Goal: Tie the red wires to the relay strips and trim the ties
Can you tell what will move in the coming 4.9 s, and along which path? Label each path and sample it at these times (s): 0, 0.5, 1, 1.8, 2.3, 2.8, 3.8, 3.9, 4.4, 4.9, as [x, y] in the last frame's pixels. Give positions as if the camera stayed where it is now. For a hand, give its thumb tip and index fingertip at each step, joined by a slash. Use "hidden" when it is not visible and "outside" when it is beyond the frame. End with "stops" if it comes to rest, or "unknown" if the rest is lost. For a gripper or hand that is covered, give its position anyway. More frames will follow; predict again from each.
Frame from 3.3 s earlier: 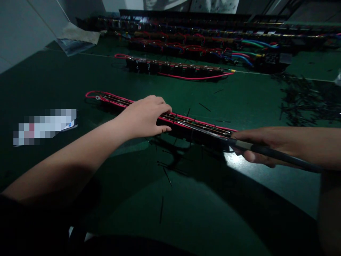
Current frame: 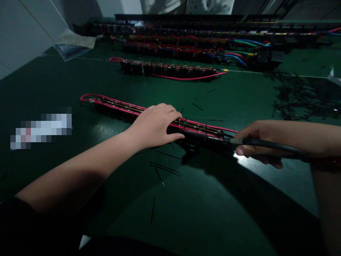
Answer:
black relay strip with red wire: [161, 121] [162, 121] [162, 121] [162, 122] [161, 121] [155, 115] [150, 115] stops
large scissors: [232, 142] [232, 142] [233, 143] [237, 148] [244, 150] [249, 149] [239, 142] [238, 142] stops
left hand: [184, 135]/[181, 118] [184, 134]/[181, 117] [184, 135]/[180, 117] [182, 133]/[181, 117] [178, 126]/[182, 117] [168, 120]/[172, 114] [183, 136]/[184, 117] stops
right hand: [228, 153]/[251, 159] [227, 153]/[250, 161] [230, 154]/[249, 159] [234, 159]/[244, 164] [252, 168]/[236, 158] [262, 162]/[268, 169] [242, 148]/[256, 158] [240, 147]/[256, 157] [242, 148]/[258, 157] [235, 151]/[246, 158]

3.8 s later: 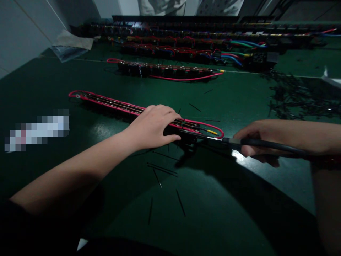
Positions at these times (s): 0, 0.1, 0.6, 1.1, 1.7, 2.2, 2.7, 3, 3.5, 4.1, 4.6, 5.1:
large scissors: [233, 142] [233, 142] [232, 142] [231, 142] [231, 141] [230, 142] [229, 142] [229, 143] [230, 142] [227, 144] [224, 145] [207, 152]
left hand: [180, 136]/[181, 118] [180, 136]/[181, 118] [180, 136]/[181, 118] [180, 137]/[181, 118] [180, 136]/[180, 118] [180, 137]/[180, 118] [180, 137]/[180, 118] [180, 136]/[180, 118] [180, 136]/[180, 117] [179, 136]/[180, 117] [181, 135]/[180, 117] [162, 123]/[163, 104]
right hand: [236, 148]/[251, 157] [234, 147]/[251, 156] [235, 148]/[253, 157] [230, 151]/[242, 157] [229, 147]/[246, 156] [226, 148]/[243, 156] [223, 153]/[236, 157] [222, 153]/[236, 159] [223, 152]/[235, 158] [223, 152]/[229, 158] [219, 153]/[226, 158] [216, 159]/[218, 159]

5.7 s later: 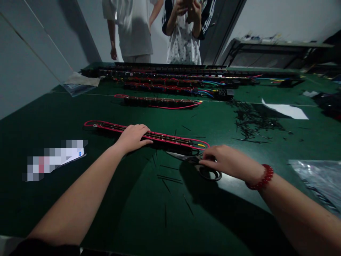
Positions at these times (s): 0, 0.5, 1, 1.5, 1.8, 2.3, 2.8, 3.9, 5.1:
black relay strip with red wire: [145, 138] [147, 133] [150, 124] [146, 106] [149, 114] stops
black relay strip with red wire: [159, 102] [157, 103] [156, 106] [165, 129] [164, 137] [168, 134] [169, 133] [175, 134] [199, 144]
left hand: [152, 140]/[149, 132] [149, 134]/[146, 127] [146, 125]/[142, 119] [148, 108]/[145, 104] [158, 117]/[154, 112] [157, 130]/[155, 120] [151, 136]/[151, 125] [137, 132]/[133, 123] [156, 144]/[155, 137]
right hand: [199, 160]/[205, 163] [188, 110]/[188, 100] [179, 113]/[182, 107] [202, 136]/[203, 128] [202, 142]/[202, 133] [201, 140]/[203, 132] [202, 133]/[203, 131] [209, 158]/[206, 152] unknown

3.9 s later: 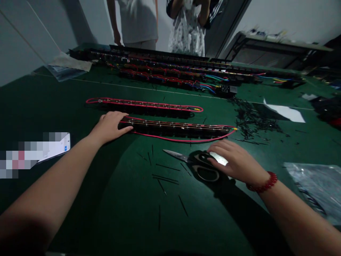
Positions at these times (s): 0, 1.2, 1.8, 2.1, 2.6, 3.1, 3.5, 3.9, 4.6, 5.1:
black relay strip with red wire: [173, 129] [196, 144] [191, 143] [191, 141] [189, 141] [187, 140] [187, 141] [188, 140] stops
large scissors: [195, 163] hidden [190, 153] stops
black zip tie: [168, 168] [168, 168] [164, 166] [160, 167] [160, 160] [162, 140] [157, 133] [157, 136] [154, 142] [152, 144]
left hand: [132, 127]/[128, 115] [153, 141]/[152, 132] [152, 143]/[155, 135] [152, 141]/[155, 134] [152, 141]/[155, 134] [152, 143]/[154, 136] stops

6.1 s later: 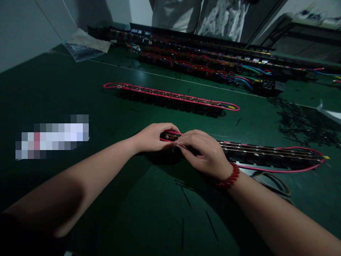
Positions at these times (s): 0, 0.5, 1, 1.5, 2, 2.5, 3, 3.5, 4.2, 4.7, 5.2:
black zip tie: [175, 143] [176, 140] [176, 133] [176, 131] [176, 131] [177, 131] [178, 131] [179, 129] [178, 130] [177, 130] [174, 129]
left hand: [178, 146]/[180, 136] [178, 145]/[181, 133] [174, 132]/[178, 116] [175, 129]/[174, 128] [174, 131]/[177, 130] [174, 131]/[178, 132] [174, 132]/[179, 130] [176, 131]/[181, 127] [176, 131]/[179, 130] [174, 133]/[178, 131] [174, 132]/[173, 131]
right hand: [181, 147]/[175, 147] [181, 144]/[175, 142] [179, 143]/[175, 143] [180, 135]/[179, 136] [179, 132]/[179, 132] [179, 133]/[179, 132] [180, 133]/[180, 132] [180, 133]/[178, 131] [183, 132]/[180, 133] [181, 130]/[178, 132] [178, 127]/[176, 129]

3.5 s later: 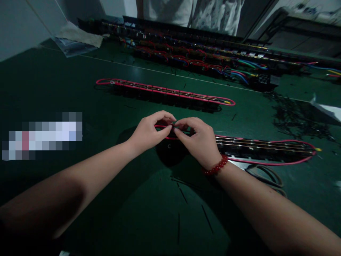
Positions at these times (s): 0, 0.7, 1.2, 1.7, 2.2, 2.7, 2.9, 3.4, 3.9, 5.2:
black zip tie: [184, 181] [184, 181] [184, 181] [184, 181] [184, 181] [184, 181] [184, 181] [184, 181] [184, 181] [189, 159]
left hand: [171, 127]/[176, 122] [171, 127]/[175, 126] [169, 128]/[173, 127] [169, 128]/[168, 126] [170, 128]/[168, 128] [170, 130]/[168, 130] [169, 131]/[168, 131] [169, 130]/[169, 130] [170, 128]/[169, 129] [170, 128]/[169, 127]
right hand: [176, 129]/[173, 127] [178, 127]/[175, 129] [176, 126]/[173, 127] [172, 123]/[171, 124] [176, 117]/[175, 118] [177, 115]/[177, 115] [175, 116]/[174, 116] [199, 124]/[198, 122] [207, 172]/[202, 170] [193, 160]/[189, 162]

